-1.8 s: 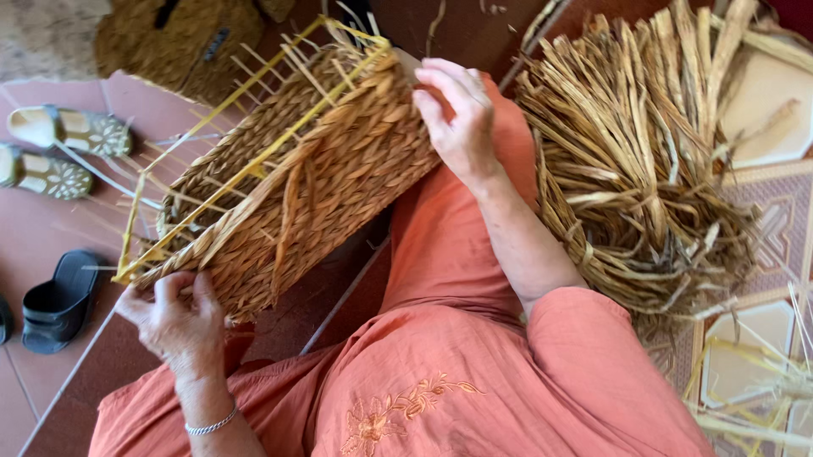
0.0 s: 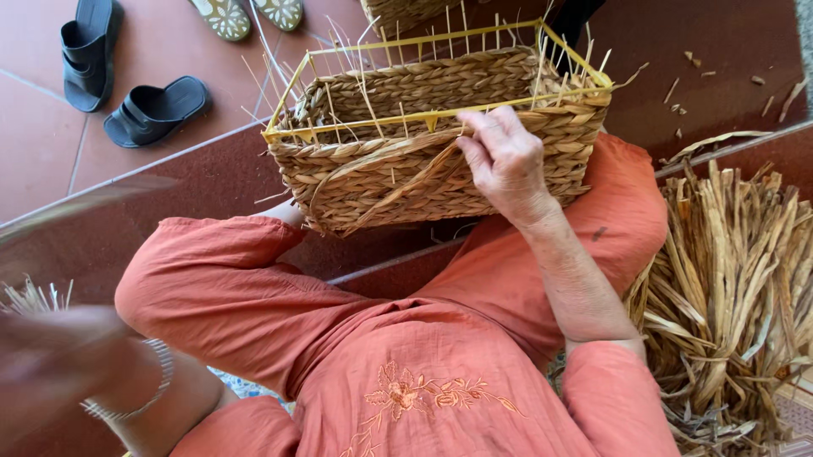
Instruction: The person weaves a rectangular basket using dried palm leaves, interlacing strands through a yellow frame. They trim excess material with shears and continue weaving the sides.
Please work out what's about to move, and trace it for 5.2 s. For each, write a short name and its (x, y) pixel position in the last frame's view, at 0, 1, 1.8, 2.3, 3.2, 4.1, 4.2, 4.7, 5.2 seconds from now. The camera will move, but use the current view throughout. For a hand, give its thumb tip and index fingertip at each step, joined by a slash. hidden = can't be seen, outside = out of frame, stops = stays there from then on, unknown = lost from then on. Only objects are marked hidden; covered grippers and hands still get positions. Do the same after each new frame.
rectangular woven basket with yellow frame: (434, 140) (434, 130) (433, 131) (436, 126) (433, 127) (438, 122) (440, 124) (442, 128) (439, 131)
left hand: (157, 267)/(138, 262) (447, 150)/(454, 126) (380, 178)/(378, 151) (433, 170)/(444, 143) (319, 9)/(333, 13) (446, 124)/(461, 121) (433, 114)/(437, 117) (393, 103)/(372, 109) (396, 87)/(383, 51)
right hand: (463, 139)/(463, 119) (467, 123)/(469, 119) (448, 147)/(440, 132) (459, 160)/(452, 151) (458, 170)/(453, 160) (460, 155)/(464, 147) (457, 149)/(468, 141) (571, 117)/(581, 118) (491, 142)/(507, 106)

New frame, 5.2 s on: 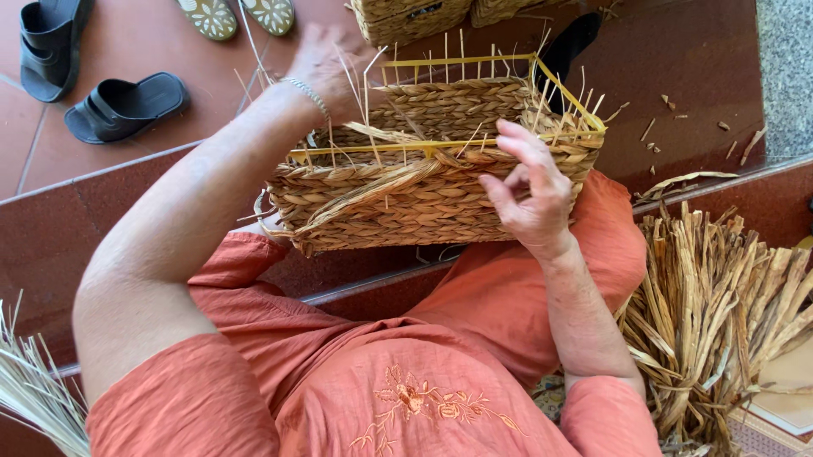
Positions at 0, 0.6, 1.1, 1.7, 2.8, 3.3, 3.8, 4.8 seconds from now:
rectangular woven basket with yellow frame: (434, 159) (435, 157) (434, 154) (435, 149) (430, 148) stops
left hand: (391, 108)/(378, 70) (394, 153)/(384, 150) (381, 160)/(372, 161) (417, 79)/(414, 67) (268, 143)/(275, 130) (344, 170)/(344, 158) (398, 161)/(408, 128) (379, 157)/(377, 124)
right hand: (485, 173)/(504, 141) (455, 160)/(462, 137) (459, 156)/(461, 135) (450, 118)/(451, 94) (433, 123)/(434, 115) (427, 134)/(412, 108) (428, 108)/(426, 98) (411, 121)/(405, 115)

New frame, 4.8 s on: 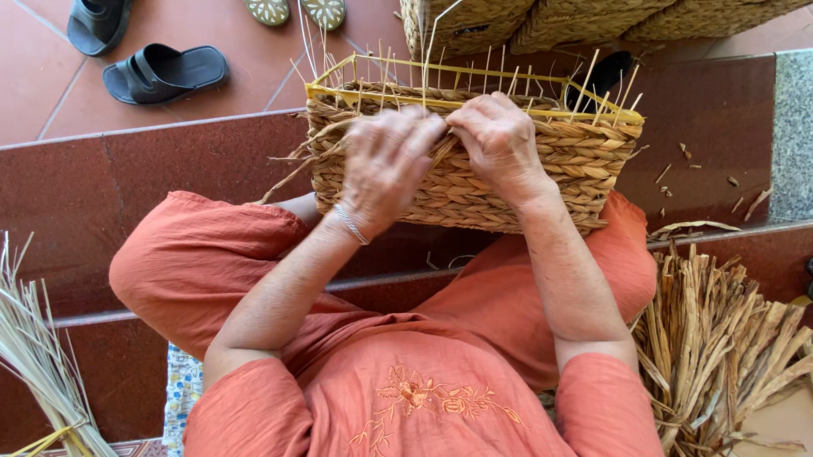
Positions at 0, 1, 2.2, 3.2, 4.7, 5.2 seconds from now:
rectangular woven basket with yellow frame: (473, 150) (476, 148) (476, 151) (426, 150) (475, 155) (475, 149)
left hand: (418, 155)/(424, 123) (412, 141)/(416, 116) (388, 117)/(378, 116) (316, 110)/(317, 111) unknown
right hand: (455, 126)/(452, 119) (445, 132)/(439, 116) (453, 128)/(451, 113) (665, 282)/(676, 285) (427, 128)/(428, 115) (440, 152)/(444, 147)

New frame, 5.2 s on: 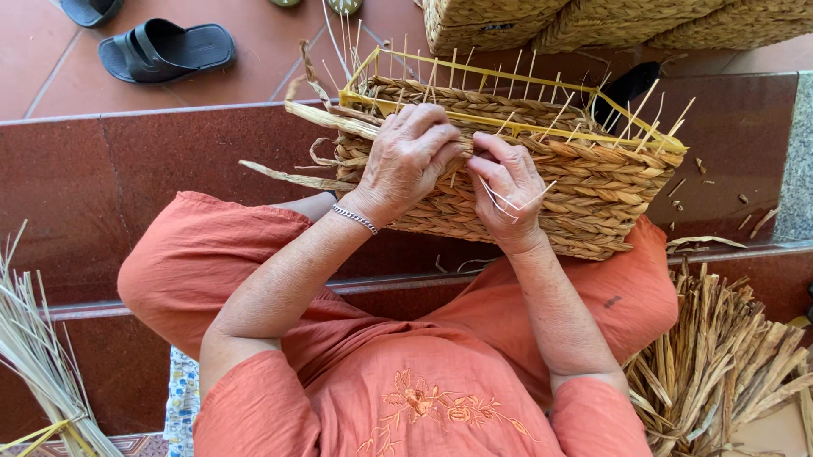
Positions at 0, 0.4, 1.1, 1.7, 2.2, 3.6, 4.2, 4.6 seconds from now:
long dried palm leaf strand: (349, 124) (331, 130) (312, 127) (325, 126) (317, 141) (320, 135) (371, 56) (330, 88)
left hand: (457, 149)/(448, 131) (461, 135)/(446, 130) (396, 133)/(387, 127) (449, 111)/(436, 123) (440, 158)/(438, 151) (383, 149)/(388, 131) (437, 108)/(440, 84) (420, 174)/(419, 167)
right hand: (467, 162)/(473, 158) (470, 133)/(477, 128) (454, 148)/(452, 124) (466, 126)/(464, 113) (453, 125)/(453, 110) (445, 144)/(433, 118) (461, 140)/(451, 122) (437, 122)/(427, 112)

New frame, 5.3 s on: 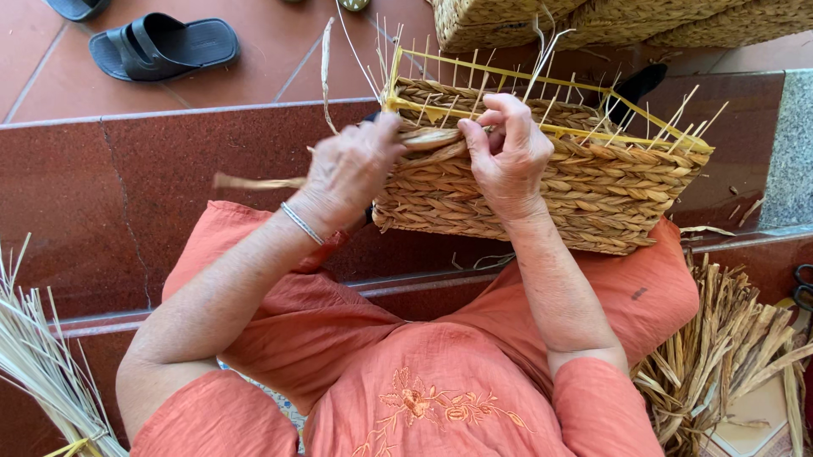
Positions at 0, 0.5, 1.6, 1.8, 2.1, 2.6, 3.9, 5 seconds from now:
long dried palm leaf strand: (356, 155) (355, 137) (375, 133) (371, 133) (360, 137) (373, 128) (367, 97) (361, 112)
left hand: (390, 148)/(384, 136) (400, 162)/(401, 155) (405, 140)/(423, 108) (382, 131)/(375, 119) (374, 138)/(362, 135) (385, 158)/(387, 145) (415, 155)/(426, 144) (391, 164)/(377, 133)
right hand: (466, 119)/(481, 107) (457, 144)/(454, 122) (451, 131)/(446, 123) (447, 121)/(450, 123) (452, 115)/(463, 108) (442, 141)/(430, 119) (427, 118)/(425, 108) (423, 106)/(412, 98)

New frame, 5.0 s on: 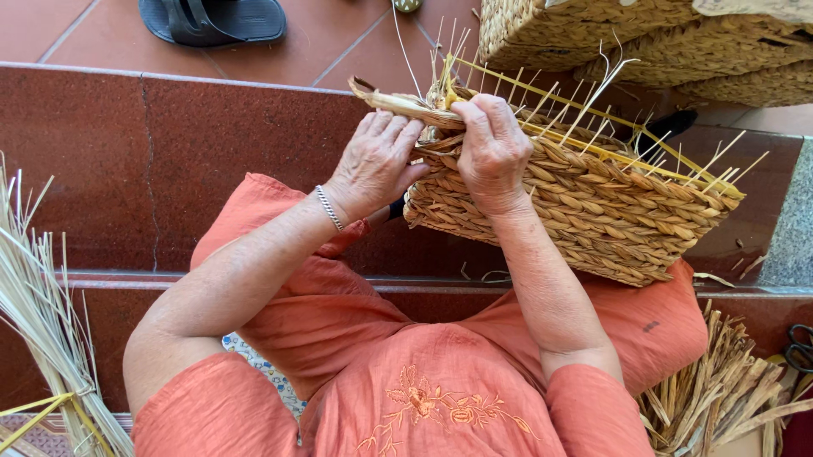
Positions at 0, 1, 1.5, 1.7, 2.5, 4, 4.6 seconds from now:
long dried palm leaf strand: (409, 109) (483, 70) (472, 64) (487, 64) (506, 112) (367, 92) (323, 125)
left hand: (426, 165)/(419, 133) (457, 151)/(472, 134) (433, 163)/(454, 139) (437, 114)/(441, 107) (454, 110)/(464, 121) (321, 92)/(321, 92) (415, 127)/(428, 112)
right hand: (470, 113)/(462, 104) (462, 165)/(461, 154) (463, 165)/(458, 151) (461, 172)/(459, 156) (451, 172)/(458, 134) (460, 108)/(457, 87) (464, 114)/(462, 105)

